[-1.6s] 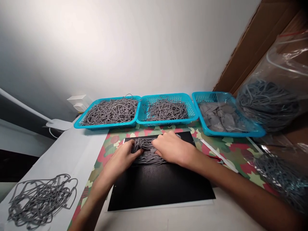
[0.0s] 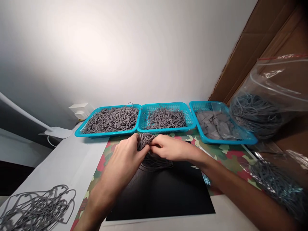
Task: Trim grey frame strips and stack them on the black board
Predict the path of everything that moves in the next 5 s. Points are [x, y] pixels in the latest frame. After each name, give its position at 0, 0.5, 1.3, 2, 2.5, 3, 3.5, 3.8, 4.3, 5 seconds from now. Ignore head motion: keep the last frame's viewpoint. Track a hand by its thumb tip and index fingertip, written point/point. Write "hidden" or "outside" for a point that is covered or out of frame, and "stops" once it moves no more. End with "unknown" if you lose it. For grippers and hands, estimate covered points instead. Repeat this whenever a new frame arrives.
aligned bundle of grey strips: [149, 150] [149, 142] [146, 142] [146, 148] [148, 150] [138, 151] [151, 149] [141, 155] [148, 150] [130, 146]
grey fabric tie strip: hidden hidden [139, 137] [141, 130] [157, 136] [145, 129] [148, 134] [143, 127] [139, 124] [136, 120]
left hand: [145, 144]/[139, 151] [146, 136]/[139, 145] [137, 139]/[138, 142] [138, 127]/[136, 131] [140, 123]/[137, 129] [144, 118]/[135, 123] [155, 138]/[155, 128] [145, 131]/[149, 131] [141, 126]/[143, 129] [139, 118]/[141, 118]
right hand: [150, 152]/[155, 159] [146, 133]/[149, 138] [138, 129]/[151, 130] [143, 129]/[153, 130] [162, 136]/[163, 139] [144, 127]/[147, 132] [145, 127]/[148, 132] [144, 125]/[142, 123] [146, 122]/[148, 128] [144, 134]/[132, 135]

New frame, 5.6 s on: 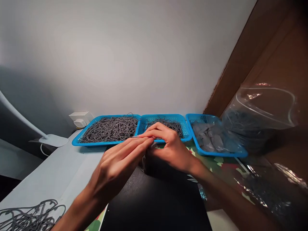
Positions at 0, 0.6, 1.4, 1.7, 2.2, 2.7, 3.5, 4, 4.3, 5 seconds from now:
aligned bundle of grey strips: [149, 159] [145, 162] [145, 165] [145, 163] [139, 170] [132, 175] [134, 169] [139, 159] [139, 161] [146, 156]
grey fabric tie strip: [143, 140] [146, 147] [140, 147] [146, 143] [137, 156] [132, 161] [135, 159] [140, 150] [137, 150] [141, 139]
left hand: [143, 151]/[159, 142] [137, 152]/[153, 143] [139, 150]/[138, 154] [135, 149]/[142, 152] unknown
right hand: [145, 146]/[136, 143] [142, 145]/[134, 137] [147, 142]/[146, 147] [148, 146]/[140, 144] [138, 156]/[137, 156] [139, 161]/[132, 164] [150, 148]/[147, 159] [154, 146]/[153, 150] [145, 154]/[138, 151] [155, 126]/[161, 132]

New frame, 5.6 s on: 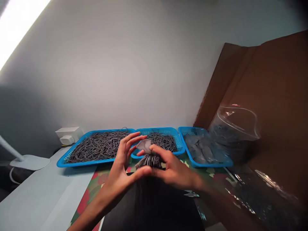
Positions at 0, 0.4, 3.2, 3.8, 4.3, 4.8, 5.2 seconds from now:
aligned bundle of grey strips: [149, 166] [180, 172] hidden hidden hidden hidden hidden
tangled clump of grey strips: hidden hidden hidden [158, 141] [155, 133] [152, 122] [152, 102]
left hand: [154, 165]/[144, 139] [189, 187]/[187, 177] [161, 180]/[160, 189] [162, 144]/[162, 137] unknown
right hand: [137, 175]/[136, 153] [184, 163]/[175, 160] [245, 122]/[241, 113] [194, 188]/[187, 189] [193, 189]/[187, 190] [197, 185]/[190, 184] [155, 144]/[157, 136]

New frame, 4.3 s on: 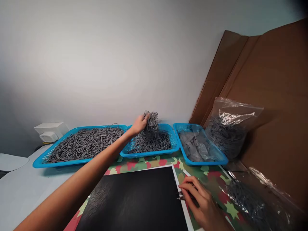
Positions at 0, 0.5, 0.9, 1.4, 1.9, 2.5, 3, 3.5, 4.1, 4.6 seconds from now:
tangled clump of grey strips: [148, 130] [144, 119] [143, 95] [141, 112] [153, 108] [147, 80] [107, 132] [53, 204] [55, 202] [59, 191]
right hand: [186, 190]/[179, 190] [190, 186]/[183, 184] [148, 142]/[151, 134] [155, 113]/[156, 109] [148, 90]/[150, 89] [153, 88]/[145, 92] [93, 142]/[88, 156] [74, 181]/[77, 176] [57, 227]/[79, 174] [72, 190]/[74, 177]

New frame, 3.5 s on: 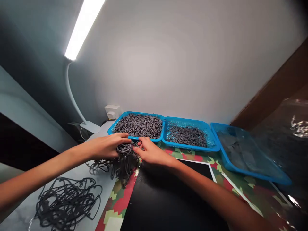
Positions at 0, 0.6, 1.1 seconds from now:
tangled clump of grey strips: [120, 160] [120, 160] [119, 153]
left hand: [120, 148]/[129, 142] [112, 164]/[124, 145] [118, 161]/[116, 147]
right hand: [132, 149]/[132, 147] [122, 176]/[131, 145] [127, 155]/[127, 147]

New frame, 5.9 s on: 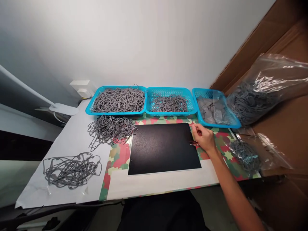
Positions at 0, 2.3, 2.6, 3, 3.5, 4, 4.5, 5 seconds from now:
right hand: [189, 129]/[190, 124] [172, 228]/[170, 229] outside outside outside outside outside outside

